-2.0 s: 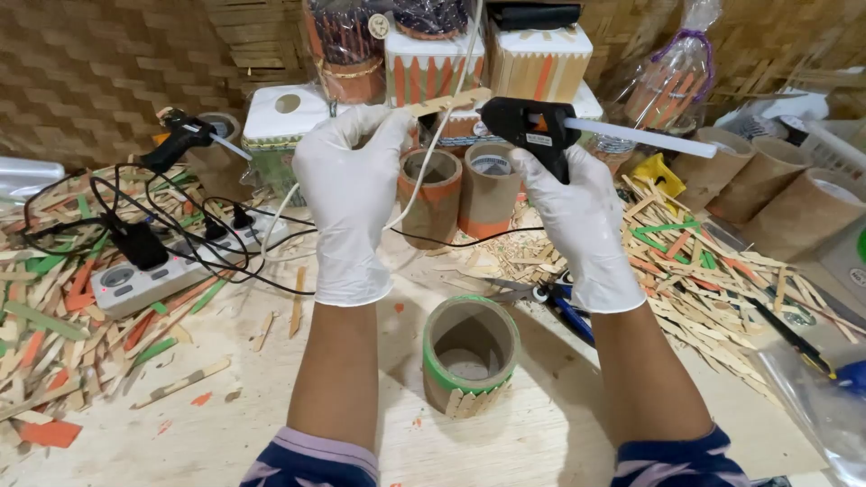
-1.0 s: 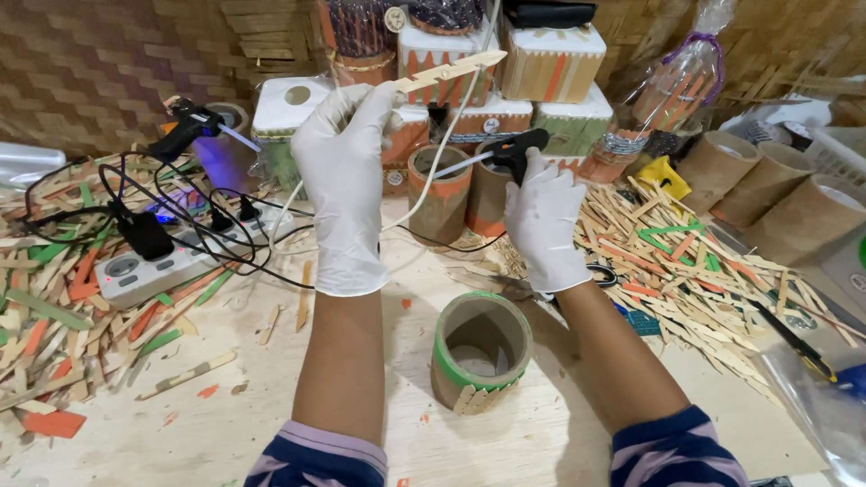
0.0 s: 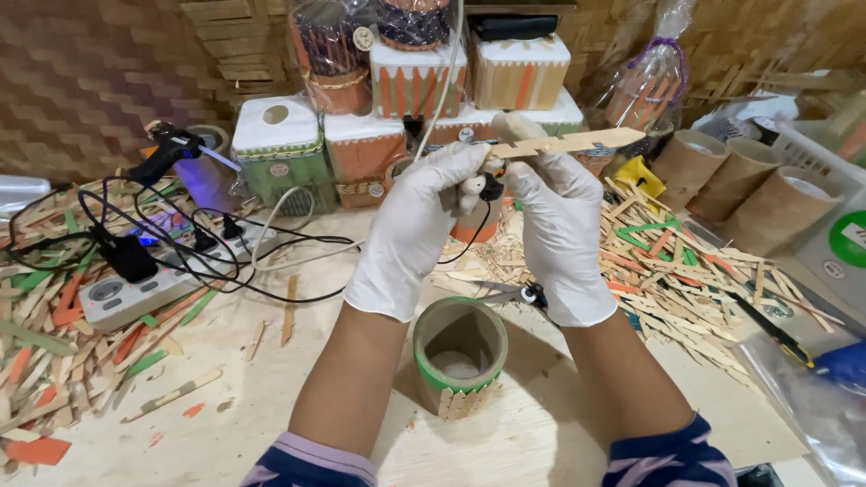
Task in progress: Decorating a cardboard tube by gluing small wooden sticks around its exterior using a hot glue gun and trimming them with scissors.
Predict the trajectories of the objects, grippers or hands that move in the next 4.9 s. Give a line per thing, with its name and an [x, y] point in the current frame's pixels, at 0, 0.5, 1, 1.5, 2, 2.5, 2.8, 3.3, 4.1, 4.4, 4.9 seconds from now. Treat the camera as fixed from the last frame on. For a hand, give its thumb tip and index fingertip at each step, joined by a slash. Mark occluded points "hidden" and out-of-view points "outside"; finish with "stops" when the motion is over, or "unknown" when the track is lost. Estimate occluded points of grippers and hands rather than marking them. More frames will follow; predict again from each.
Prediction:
green-rimmed cardboard tube: [459, 357] [459, 357] [450, 345] [479, 364] [478, 361] [480, 363] [479, 361] [479, 359] [478, 360] [478, 360] [491, 375]
notched wooden stick: [566, 143] [712, 189] [570, 346] [520, 376] [501, 372] [495, 375] [495, 374] [496, 375] [494, 376] [493, 375] [505, 402]
left hand: [481, 152]/[482, 155] [495, 224]/[496, 209] [489, 377]/[454, 371] [467, 371]/[457, 368] [469, 397]/[477, 364] [475, 396]/[477, 367] [481, 388]/[470, 372] [484, 370]/[471, 362] [483, 367]/[474, 356] [483, 363]/[478, 353] [493, 428]/[480, 384]
right hand: [505, 156]/[519, 119] [641, 244]/[641, 204] [562, 389]/[566, 360] [518, 414]/[539, 383] [506, 408]/[518, 380] [502, 414]/[516, 388] [502, 416]/[511, 387] [511, 415]/[515, 382] [520, 402]/[503, 380] [519, 394]/[499, 372] [587, 387]/[589, 365]

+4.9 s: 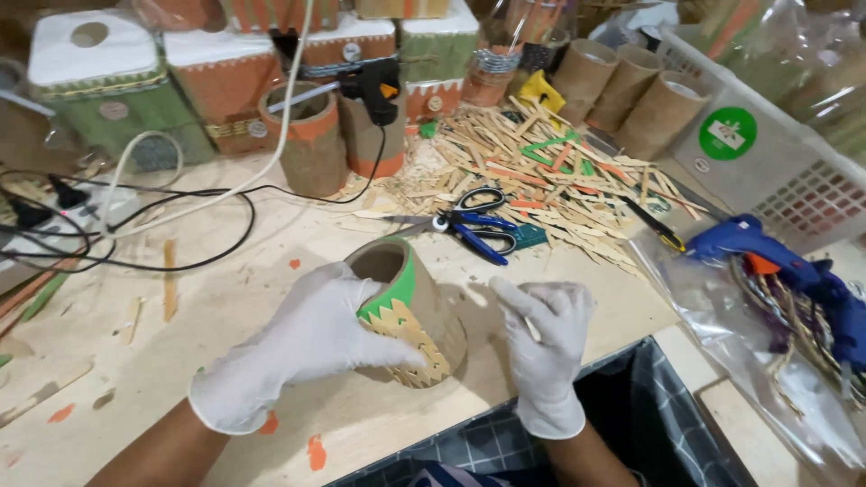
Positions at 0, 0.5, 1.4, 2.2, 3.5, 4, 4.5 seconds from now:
black hot glue gun: [372, 84] [372, 84] [372, 84] [360, 72] [438, 6] outside outside
green-rimmed cardboard tube: [403, 311] [385, 294] [380, 301] stops
notched wooden stick: hidden hidden [371, 70] [306, 22] [330, 14] [296, 0] outside
left hand: [410, 363]/[395, 322] [416, 343]/[392, 314] [351, 62]/[359, 91] [289, 94]/[291, 97] [307, 89]/[310, 83] [292, 80]/[290, 78] [280, 73]/[279, 72]
right hand: [499, 306]/[498, 284] [574, 255]/[573, 244] [374, 80]/[369, 56] [340, 108]/[374, 69] [429, 57]/[462, 16] [407, 17]/[413, 38] [368, 31]/[382, 66]

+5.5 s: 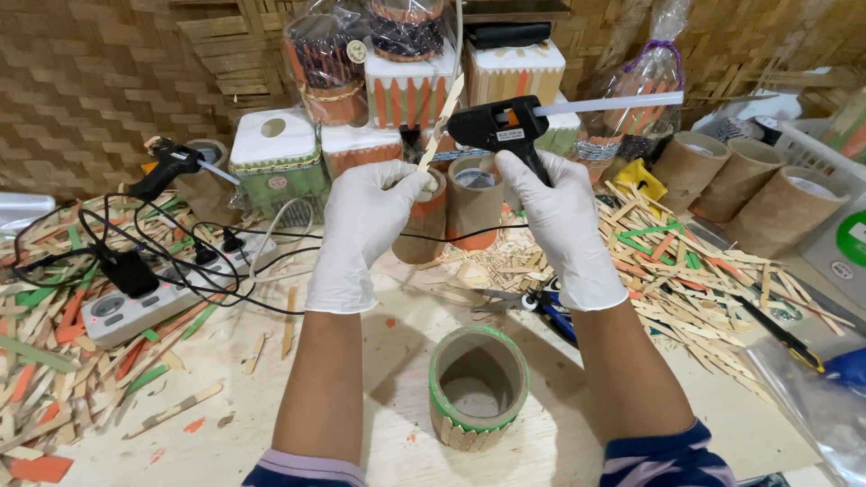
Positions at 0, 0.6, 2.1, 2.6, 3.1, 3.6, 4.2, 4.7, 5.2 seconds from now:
black hot glue gun: [503, 126] [502, 127] [522, 116] [494, 147] [464, 168] [473, 174] [470, 177] stops
green-rimmed cardboard tube: [478, 387] [478, 387] [478, 387] [478, 387] [478, 387] [478, 387] [478, 387] [505, 394] [478, 371]
notched wooden stick: [441, 124] [441, 124] [415, 115] [424, 114] [436, 115] [453, 122] [536, 118] [635, 351] [552, 387]
left hand: [427, 182]/[430, 182] [433, 181]/[427, 175] [410, 174]/[413, 174] [415, 172]/[420, 171] [422, 179]/[425, 178] [434, 182]/[438, 180] [499, 201]/[504, 225] [555, 460]/[521, 393] [469, 405]/[482, 376]
right hand: [495, 157]/[506, 195] [494, 156]/[504, 190] [533, 148]/[534, 144] [526, 151]/[511, 164] [481, 177]/[491, 183] [503, 171]/[517, 177] [504, 173]/[497, 159] [608, 404]/[600, 386] [544, 427]/[554, 396]

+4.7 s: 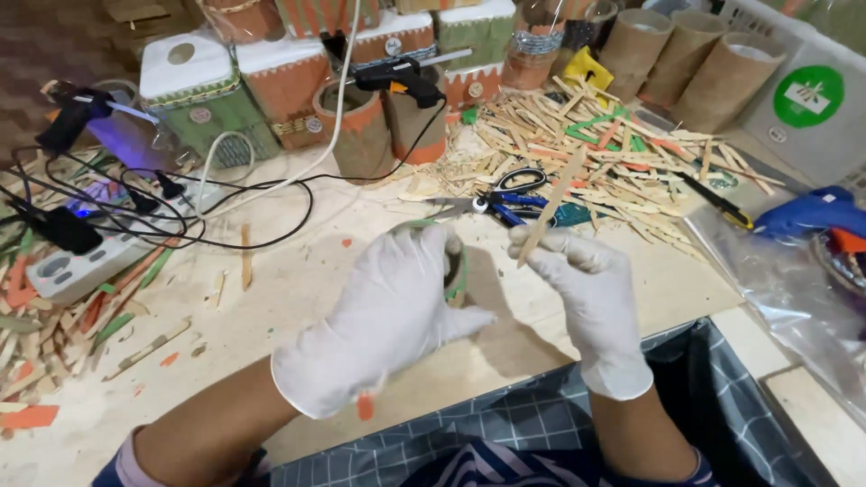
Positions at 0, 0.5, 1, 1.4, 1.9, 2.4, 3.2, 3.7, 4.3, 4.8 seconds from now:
green-rimmed cardboard tube: [440, 271] [419, 259] [413, 246] [407, 244] [405, 244] [406, 243] [409, 245] [408, 245] [403, 245] [399, 245]
notched wooden stick: [552, 206] [484, 258] [443, 236] [429, 245] [425, 250] [425, 249] [424, 255] [423, 254] [419, 254] [412, 254]
left hand: [484, 315]/[446, 260] [406, 285]/[417, 258] [396, 259]/[405, 233] [407, 272]/[404, 241] [407, 261]/[403, 240] [412, 256]/[405, 239] [402, 253]/[404, 235] [398, 255]/[405, 236] [392, 252]/[394, 231] [391, 253]/[394, 238]
right hand: [529, 258]/[524, 245] [480, 294]/[486, 266] [460, 266]/[472, 241] [452, 268]/[452, 242] [453, 272]/[451, 248] [457, 272]/[450, 249] [453, 287]/[454, 259] [452, 288]/[450, 264] [453, 281]/[452, 253] [437, 280]/[423, 256]

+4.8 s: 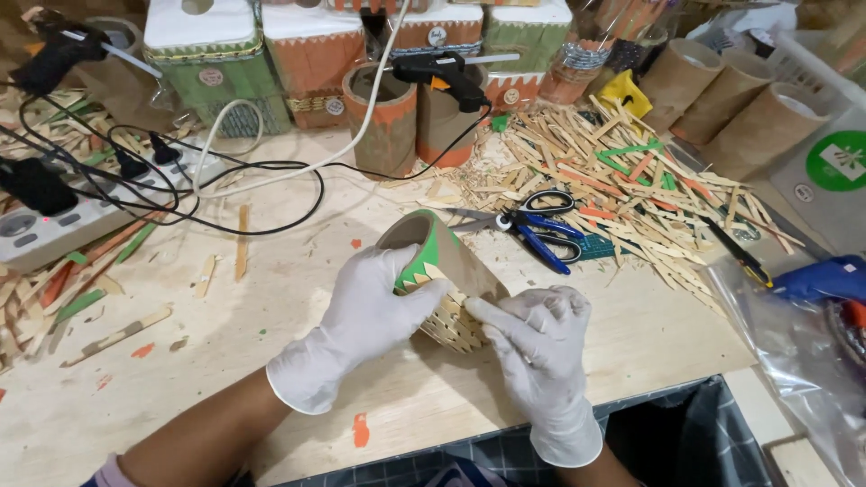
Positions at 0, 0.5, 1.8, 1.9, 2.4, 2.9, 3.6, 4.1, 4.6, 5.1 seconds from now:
black hot glue gun: [440, 73] [440, 73] [440, 73] [440, 73] [440, 73] [440, 73] [429, 71] [434, 67] [457, 24] outside
green-rimmed cardboard tube: [440, 279] [442, 280] [458, 299] [464, 303] stops
notched wooden stick: [457, 295] [456, 290] [491, 337] [498, 344] hidden hidden hidden hidden hidden hidden
notched wooden stick: hidden hidden hidden hidden hidden [401, 42] [375, 9] outside outside outside
left hand: [434, 291]/[437, 273] [421, 254]/[430, 270] [474, 343]/[475, 297] [484, 350]/[479, 317] [479, 199]/[480, 185] [356, 19]/[356, 25] [339, 54]/[347, 51] [381, 24]/outside [361, 4]/outside outside
right hand: [482, 329]/[471, 301] [472, 330]/[467, 294] [690, 262]/[688, 249] [685, 268]/[683, 251] [661, 143]/[668, 142] outside/[453, 18] [442, 65]/[482, 60] [431, 77]/[475, 71] [475, 38]/[497, 20] outside

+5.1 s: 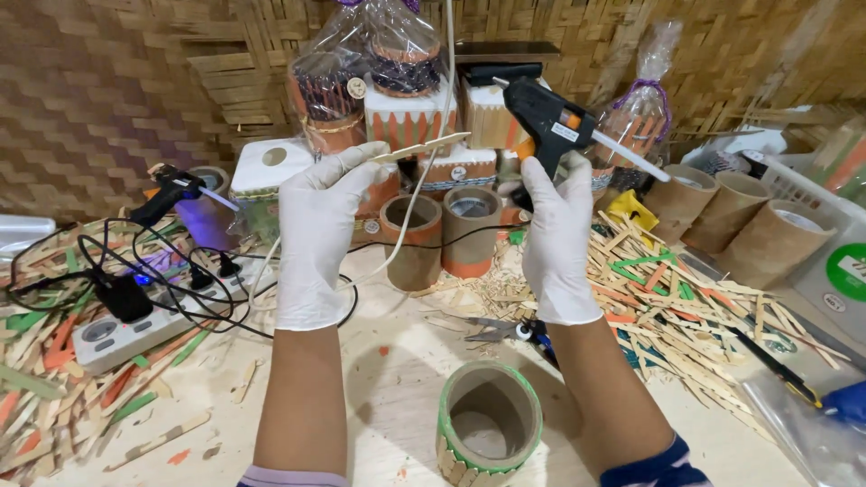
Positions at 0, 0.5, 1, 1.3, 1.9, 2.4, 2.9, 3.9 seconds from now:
black hot glue gun: [549, 122] [494, 155] [504, 156] stops
left hand: [383, 171]/[376, 146] [399, 169]/[389, 147] [410, 173]/[403, 151] [408, 180]/[404, 153] [407, 180]/[404, 154] [411, 183]/[404, 156] [411, 182]/[404, 157] [408, 180]/[400, 161]
right hand: [529, 158]/[548, 146] [484, 182]/[490, 185] [491, 179]/[495, 187] [492, 181]/[496, 193] [495, 182]/[497, 209] [490, 184]/[494, 215] [492, 183]/[495, 213] [491, 181]/[496, 189]

